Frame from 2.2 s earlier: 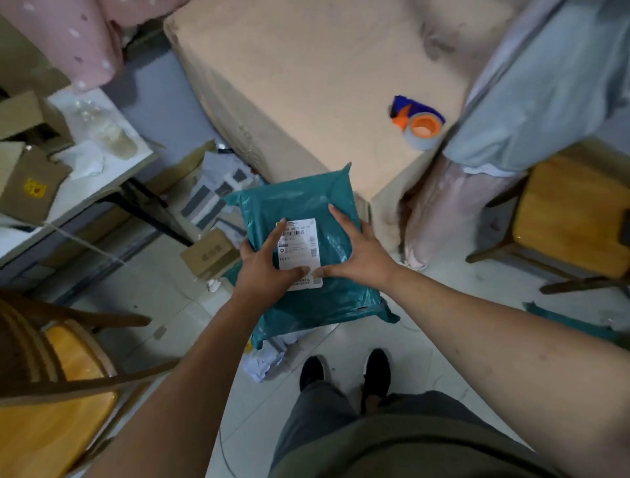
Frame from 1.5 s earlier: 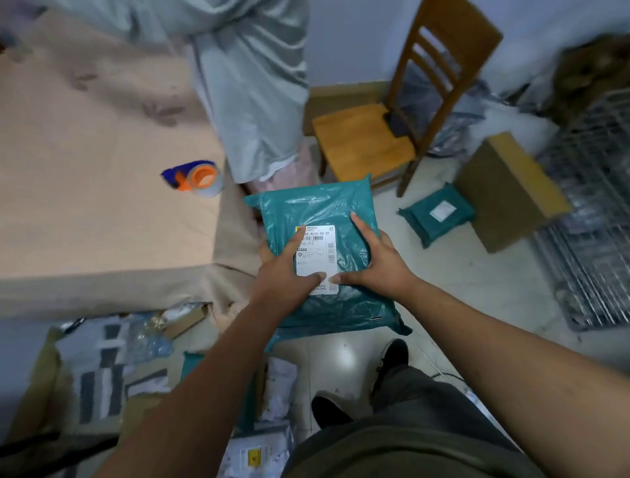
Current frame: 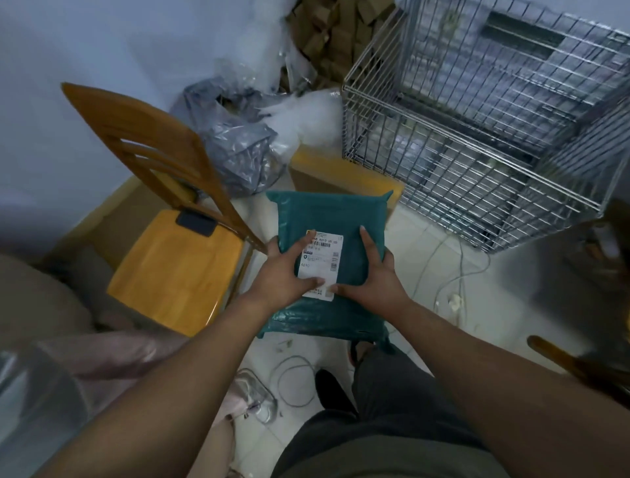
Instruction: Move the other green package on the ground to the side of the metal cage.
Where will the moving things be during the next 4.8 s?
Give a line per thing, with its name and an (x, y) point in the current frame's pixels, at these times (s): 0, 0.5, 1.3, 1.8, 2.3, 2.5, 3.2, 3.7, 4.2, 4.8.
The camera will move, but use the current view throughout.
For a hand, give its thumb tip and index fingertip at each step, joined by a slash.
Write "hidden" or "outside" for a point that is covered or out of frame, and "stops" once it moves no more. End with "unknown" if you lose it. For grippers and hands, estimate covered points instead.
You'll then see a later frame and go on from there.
green plastic mailer with white label: (326, 266) (313, 208) (308, 221) (310, 224) (310, 229) (309, 228) (314, 230) (314, 230) (314, 230) hidden
left hand: (322, 276)/(310, 227) (310, 223)/(300, 182) (303, 231)/(302, 204) (303, 233)/(305, 209) (302, 238)/(304, 217) (304, 236)/(304, 216) (318, 171)/(318, 149) (417, 113)/(432, 83) outside outside
right hand: (330, 283)/(363, 223) (314, 228)/(335, 185) (304, 233)/(324, 209) (306, 237)/(324, 216) (310, 240)/(324, 217) (310, 237)/(321, 215) (325, 175)/(344, 148) (423, 136)/(462, 101) outside outside

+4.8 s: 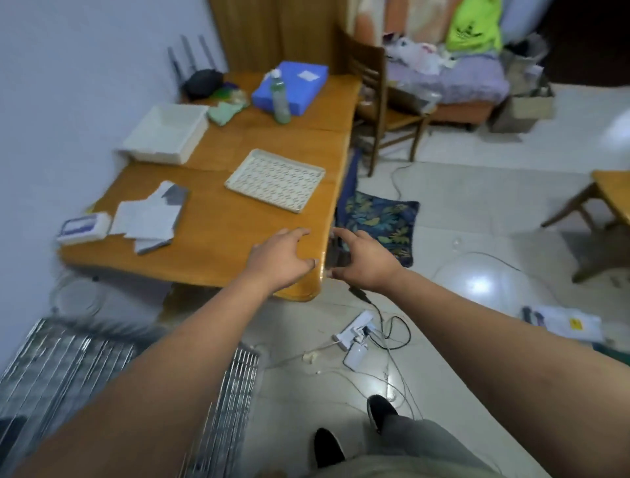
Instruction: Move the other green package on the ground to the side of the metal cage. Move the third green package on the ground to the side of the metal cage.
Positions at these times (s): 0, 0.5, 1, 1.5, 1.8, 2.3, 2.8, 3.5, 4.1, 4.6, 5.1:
left hand: (325, 259)/(316, 227) (508, 258)/(509, 227) outside outside outside outside outside outside outside outside outside
right hand: (331, 273)/(340, 226) (507, 279)/(540, 247) outside outside outside outside outside outside outside outside outside

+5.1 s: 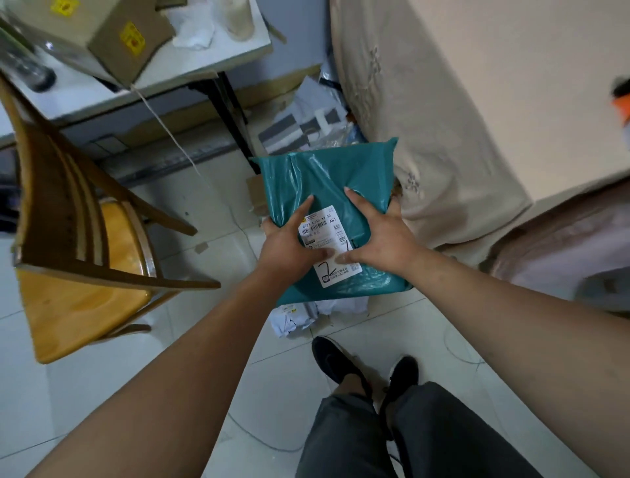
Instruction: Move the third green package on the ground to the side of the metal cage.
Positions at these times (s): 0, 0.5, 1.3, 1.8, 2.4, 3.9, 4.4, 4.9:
green plastic mailer with handwritten 2-2 label: (333, 222) (419, 242) outside outside outside outside outside outside
left hand: (330, 252)/(308, 197) (416, 272)/(396, 198) outside outside outside outside outside outside
right hand: (337, 262)/(350, 187) (425, 290)/(459, 193) outside outside outside outside outside outside

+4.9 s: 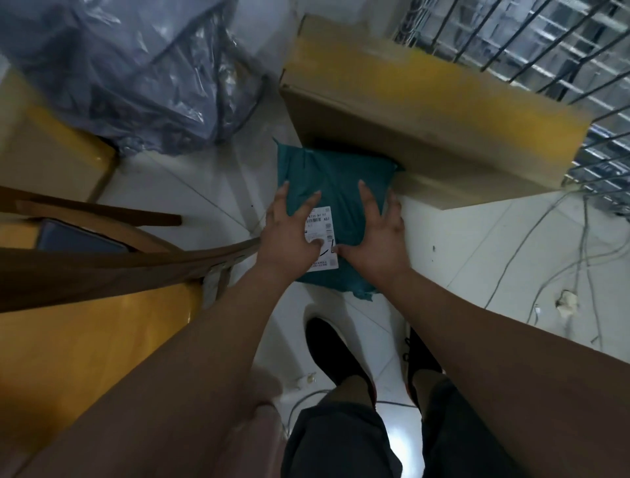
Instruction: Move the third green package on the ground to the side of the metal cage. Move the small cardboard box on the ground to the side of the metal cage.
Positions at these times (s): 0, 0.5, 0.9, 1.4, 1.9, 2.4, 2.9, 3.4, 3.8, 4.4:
green plastic mailer with handwritten 2-2 label: (333, 217) (323, 234) stops
left hand: (318, 243)/(316, 192) (570, 138)/outside unknown
right hand: (332, 247)/(364, 182) (546, 173)/(578, 14) unknown

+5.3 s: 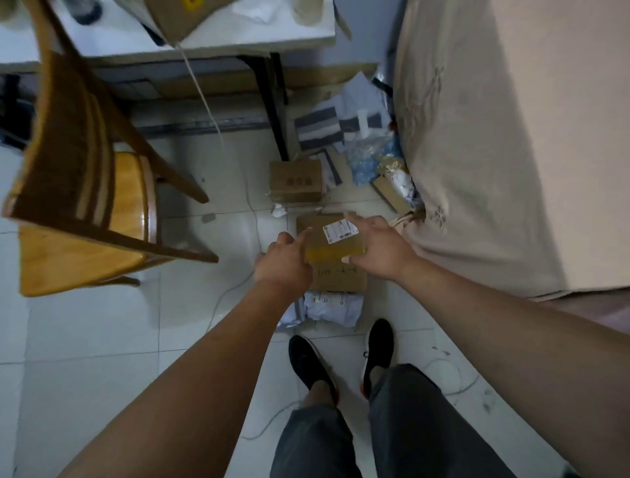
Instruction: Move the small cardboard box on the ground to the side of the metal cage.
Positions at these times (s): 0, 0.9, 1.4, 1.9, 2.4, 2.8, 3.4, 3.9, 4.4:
small cardboard box with yellow tape and label: (332, 252) (335, 253) (337, 248) (332, 233) (353, 260) (486, 347) outside outside outside
left hand: (305, 263)/(308, 225) (329, 264)/(317, 238) (332, 261)/(317, 230) (321, 252)/(300, 203) (326, 291)/(314, 200) (449, 379)/(467, 271) outside outside outside
right hand: (345, 260)/(349, 211) (341, 265)/(355, 234) (342, 262)/(358, 227) (338, 256)/(367, 193) (354, 304)/(435, 206) (480, 405)/outside outside outside outside

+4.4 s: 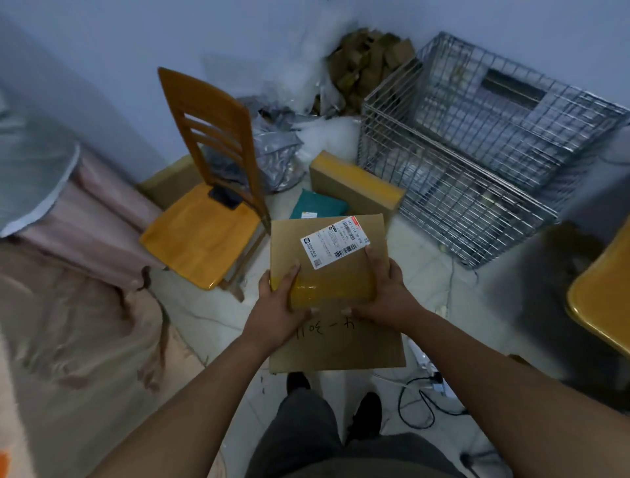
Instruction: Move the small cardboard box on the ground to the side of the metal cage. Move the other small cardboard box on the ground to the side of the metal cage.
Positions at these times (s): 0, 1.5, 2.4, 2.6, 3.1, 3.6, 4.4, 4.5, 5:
small cardboard box with yellow tape and label: (334, 292) (370, 242) (359, 257) (360, 259) (360, 259) (360, 259) (360, 259) (360, 259) hidden
left hand: (317, 309)/(295, 262) (365, 241)/(358, 225) (356, 262)/(353, 246) (356, 252)/(356, 238) (377, 191)/(377, 176) (397, 128)/(397, 114) (507, 183)/(534, 174) (524, 205)/(553, 200) (624, 445)/outside
right hand: (346, 311)/(372, 246) (372, 252)/(395, 233) (360, 268)/(379, 251) (361, 258)/(378, 242) (379, 199)/(385, 188) (400, 157)/(411, 136) (496, 186)/(530, 191) (517, 210)/(556, 220) (599, 449)/outside

